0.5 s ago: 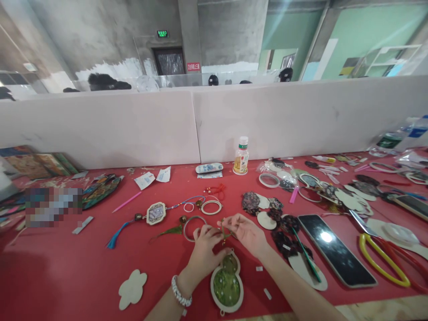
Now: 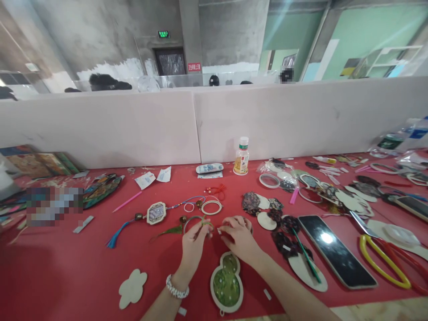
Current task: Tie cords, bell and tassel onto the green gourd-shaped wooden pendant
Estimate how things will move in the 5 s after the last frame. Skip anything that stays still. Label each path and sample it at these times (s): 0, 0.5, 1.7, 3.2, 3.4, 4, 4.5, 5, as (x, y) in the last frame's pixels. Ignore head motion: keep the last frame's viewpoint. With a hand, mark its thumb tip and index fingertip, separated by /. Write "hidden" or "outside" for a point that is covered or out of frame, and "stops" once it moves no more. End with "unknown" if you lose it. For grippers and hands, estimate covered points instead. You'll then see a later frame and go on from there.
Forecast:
green gourd-shaped wooden pendant: (227, 284) (227, 284) (227, 284) (224, 262) stops
green cord with gold bell and beads: (209, 227) (211, 228) (222, 227) (231, 220) stops
left hand: (207, 225)/(209, 221) (209, 225)/(212, 228) (225, 243)/(224, 231) (220, 236)/(219, 236) stops
right hand: (225, 235)/(220, 232) (232, 235)/(234, 246) (224, 234)/(224, 238) (228, 228)/(229, 226) stops

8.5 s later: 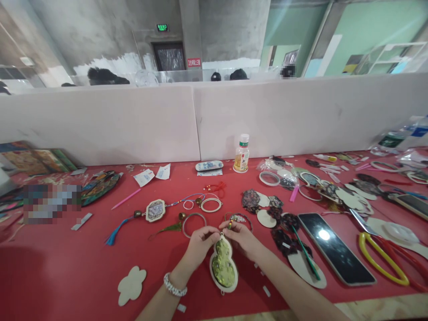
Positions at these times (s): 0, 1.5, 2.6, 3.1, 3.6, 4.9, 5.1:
green gourd-shaped wooden pendant: (223, 266) (209, 260) (208, 268) (210, 271) (212, 274) stops
left hand: (220, 234)/(221, 236) (220, 232)/(221, 238) (219, 234)/(219, 241) stops
right hand: (224, 232)/(222, 228) (222, 232)/(223, 234) (220, 236)/(220, 236) (223, 238)/(220, 238) stops

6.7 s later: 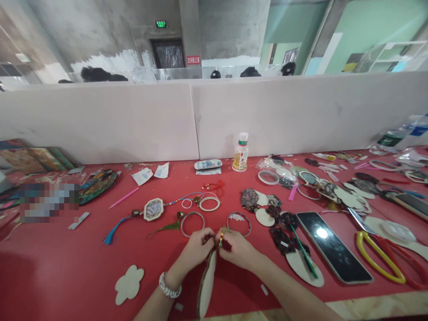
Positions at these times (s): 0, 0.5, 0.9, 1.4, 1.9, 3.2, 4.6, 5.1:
green gourd-shaped wooden pendant: (207, 283) (216, 273) (225, 276) (224, 268) (220, 268) (209, 262) (205, 266) (201, 267)
green cord with gold bell and beads: (221, 239) (226, 230) (227, 229) (226, 227) (224, 224) (224, 221) (217, 228) (215, 228)
left hand: (212, 240)/(214, 244) (219, 240)/(220, 245) (219, 238)/(217, 243) (216, 233)/(217, 239) (214, 233)/(217, 238) (216, 230)/(217, 235) (213, 228)/(213, 234) (211, 228)/(212, 232)
right hand: (220, 247)/(216, 246) (224, 237)/(220, 236) (222, 236)/(220, 237) (221, 231)/(217, 231) (220, 234)/(217, 233) (219, 234)/(220, 233) (221, 229)/(220, 229) (220, 233)/(216, 231)

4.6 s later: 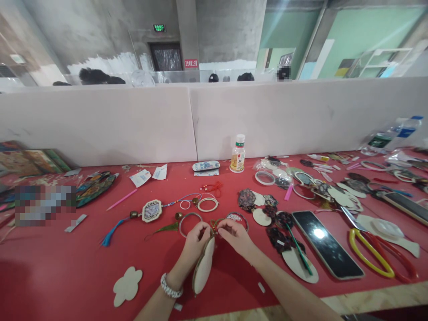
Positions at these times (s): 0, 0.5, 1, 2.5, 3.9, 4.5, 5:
green gourd-shaped wooden pendant: (203, 266) (199, 267) (217, 274) (219, 273) (218, 272) (218, 272) (217, 269)
left hand: (211, 228)/(211, 234) (209, 227)/(210, 232) (209, 229)/(211, 232) (214, 236)/(215, 229) (213, 234)/(212, 225) (214, 233)/(213, 228) (211, 231)/(211, 225)

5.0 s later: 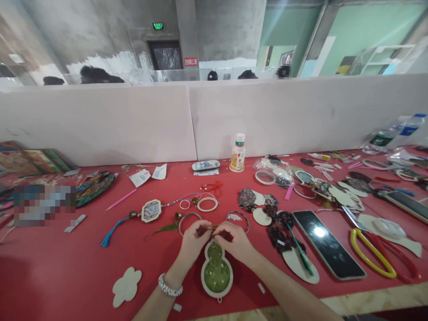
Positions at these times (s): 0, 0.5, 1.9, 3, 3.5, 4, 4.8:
green cord with gold bell and beads: (213, 227) (214, 229) (218, 224) (221, 227) (223, 224) (224, 220) (224, 218)
left hand: (211, 231)/(211, 225) (211, 231)/(209, 226) (214, 233)/(213, 231) (216, 233)/(214, 234) (216, 231)/(214, 235) (215, 231)/(213, 235) (218, 235)/(216, 231)
right hand: (218, 236)/(215, 236) (220, 236)/(216, 236) (224, 222)/(223, 224) (221, 230)/(221, 228) (230, 216)/(225, 225) (230, 220)/(222, 211) (231, 218)/(224, 215)

